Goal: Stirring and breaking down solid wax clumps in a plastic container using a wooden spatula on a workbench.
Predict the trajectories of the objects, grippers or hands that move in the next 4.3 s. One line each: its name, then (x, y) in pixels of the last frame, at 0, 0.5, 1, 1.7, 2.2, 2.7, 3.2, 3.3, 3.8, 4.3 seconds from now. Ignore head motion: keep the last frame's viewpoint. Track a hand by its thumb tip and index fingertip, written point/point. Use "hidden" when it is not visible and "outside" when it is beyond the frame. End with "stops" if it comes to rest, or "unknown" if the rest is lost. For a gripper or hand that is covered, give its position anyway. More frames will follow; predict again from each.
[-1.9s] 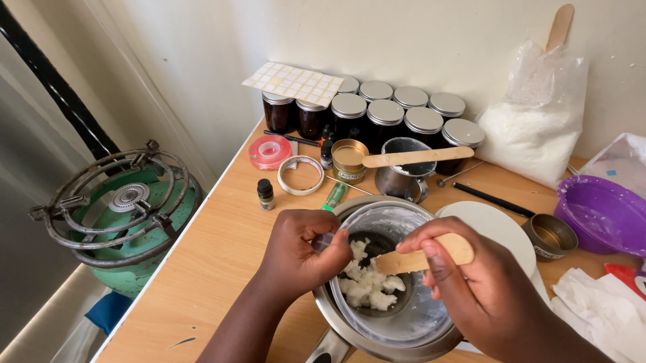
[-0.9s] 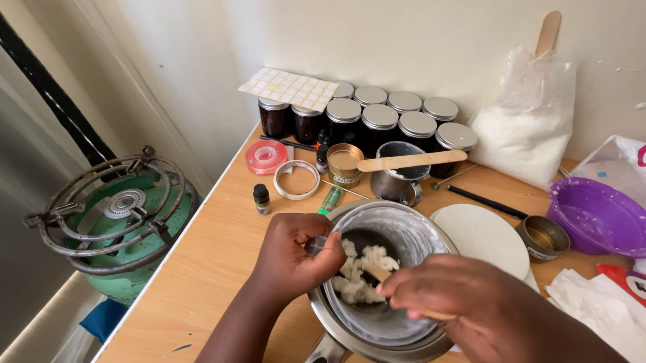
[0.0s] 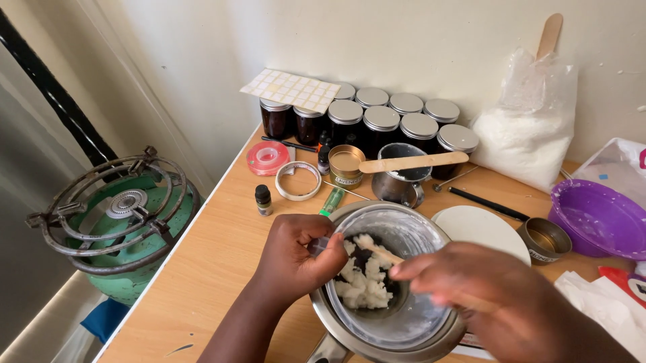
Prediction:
wooden spatula: (399, 263) (396, 295) (448, 260) (416, 274) (404, 280) (405, 317) (438, 270) (430, 273) (428, 268) (454, 235)
clear plastic measuring jug with wax: (390, 276) (390, 278) (391, 278) (391, 285) (390, 283) (390, 277) (392, 270) (397, 280) (391, 263) (390, 260)
left hand: (340, 239)/(309, 255) (340, 243)/(314, 261) (342, 240)/(315, 260) (345, 248)/(327, 266) (343, 247)/(320, 264) (342, 242)/(312, 262) (346, 231)/(319, 248) (353, 235)/(321, 247) (357, 212)/(334, 219) (351, 220)/(342, 224)
right hand: (447, 299)/(428, 297) (410, 292)/(382, 290) (451, 268)/(427, 255) (425, 258)/(403, 268) (415, 276)/(389, 270) (427, 320)/(385, 310) (445, 280)/(416, 263) (435, 272)/(409, 261) (437, 255)/(415, 250) (478, 218)/(480, 205)

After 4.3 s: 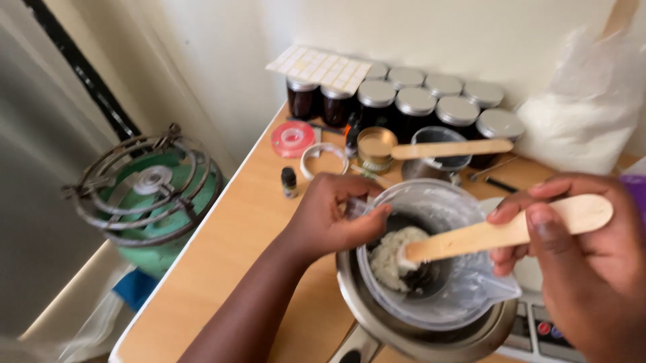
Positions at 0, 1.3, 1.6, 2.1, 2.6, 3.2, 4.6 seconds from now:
wooden spatula: (507, 232) (468, 262) (499, 251) (451, 252) (494, 240) (494, 252) (501, 250)
clear plastic measuring jug with wax: (429, 254) (440, 265) (440, 258) (434, 260) (435, 253) (437, 256) (431, 254)
left hand: (387, 208)/(376, 213) (411, 207)/(381, 224) (401, 204)/(384, 222) (397, 205)/(379, 225) (395, 200)/(380, 221) (396, 204)/(382, 225) (395, 198)/(376, 221)
right hand: (539, 214)/(541, 199) (470, 264)/(462, 265) (516, 245)/(539, 211) (467, 260)/(462, 232) (505, 230)/(511, 209) (515, 243)/(520, 225) (505, 251)/(500, 218)

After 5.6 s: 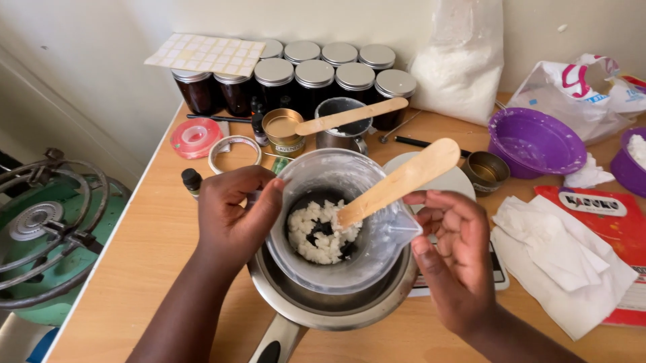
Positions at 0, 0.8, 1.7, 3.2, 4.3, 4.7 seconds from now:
wooden spatula: (399, 183) (399, 183) (399, 183) (385, 221) (392, 217) (388, 215)
clear plastic measuring jug with wax: (337, 221) (327, 216) (331, 214) (338, 231) (340, 236) (341, 238)
left hand: (281, 179)/(278, 203) (272, 175)/(268, 205) (277, 174)/(260, 211) (285, 187)/(284, 211) (292, 197)/(290, 212) (291, 197)/(287, 220)
right hand: (423, 244)/(435, 200) (417, 277)/(422, 221) (422, 270)/(427, 224) (378, 224)/(370, 210) (387, 220)/(374, 209) (396, 203)/(371, 205)

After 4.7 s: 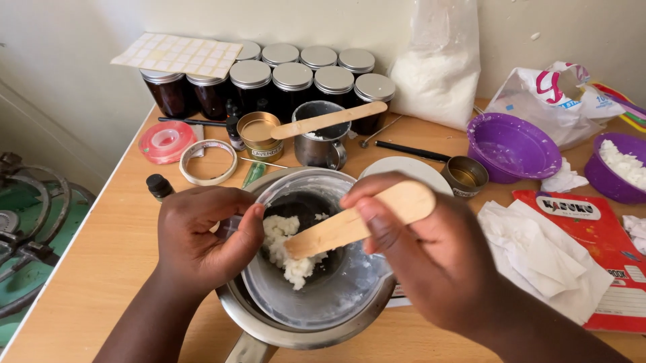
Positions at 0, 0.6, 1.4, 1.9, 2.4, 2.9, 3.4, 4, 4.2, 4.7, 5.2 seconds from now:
wooden spatula: (358, 223) (343, 219) (360, 234) (320, 275) (344, 235) (335, 255) (356, 242) (395, 213) (354, 230) (350, 235) (395, 229)
right hand: (365, 211)/(341, 213) (347, 221)/(336, 211) (359, 244)/(338, 231) (343, 284)/(316, 291) (327, 242)/(312, 236) (325, 260)/(317, 251) (347, 252)/(335, 236) (393, 205)/(373, 200) (349, 225)/(344, 228) (357, 226)/(335, 226) (387, 223)/(367, 220)

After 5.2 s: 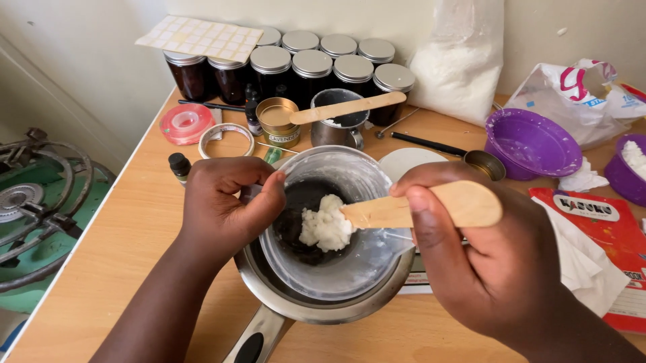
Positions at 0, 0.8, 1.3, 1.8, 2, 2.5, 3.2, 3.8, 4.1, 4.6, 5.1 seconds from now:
wooden spatula: (419, 210) (397, 202) (355, 249) (382, 168) (364, 180) (345, 228) (352, 173) (404, 130) (361, 169) (350, 196) (373, 172)
clear plastic measuring jug with wax: (330, 223) (332, 222) (324, 206) (323, 209) (320, 209) (322, 211) (322, 217) (323, 220) (322, 219) (323, 222) (325, 224)
left hand: (280, 175)/(267, 205) (282, 176)/(272, 205) (276, 163)/(251, 196) (271, 164)/(233, 193) (270, 165)/(235, 195) (274, 165)/(237, 196) (274, 169)/(245, 203) (274, 168)/(244, 202) (274, 169)/(247, 204) (278, 172)/(247, 204) (278, 171)/(253, 206)
right hand: (415, 200)/(392, 199) (398, 197)/(381, 193) (348, 244)/(334, 238) (391, 141)/(369, 161) (366, 155)/(353, 173) (330, 226)/(332, 226) (366, 151)/(349, 147) (432, 94)/(403, 114) (369, 156)/(350, 160) (353, 198)/(333, 197) (374, 162)/(357, 170)

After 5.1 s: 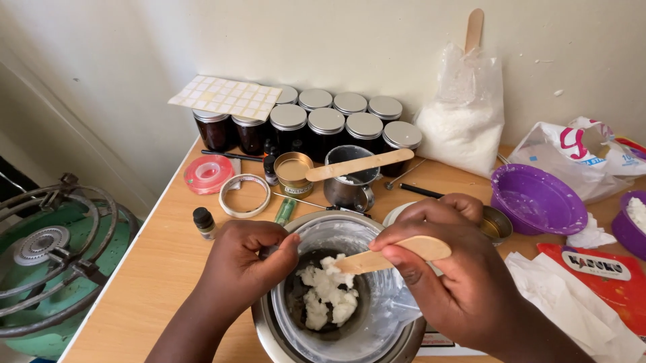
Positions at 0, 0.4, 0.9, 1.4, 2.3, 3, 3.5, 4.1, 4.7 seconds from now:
wooden spatula: (389, 257) (379, 250) (380, 257) (373, 257) (378, 256) (353, 274) (380, 263) (356, 267) (353, 279)
right hand: (390, 251)/(374, 251) (384, 236)/(367, 241) (386, 241)/(370, 245) (377, 246)/(362, 247) (383, 248)/(363, 249) (348, 278)/(338, 274) (376, 251)/(369, 259) (359, 269)/(345, 264) (354, 272)/(341, 267)

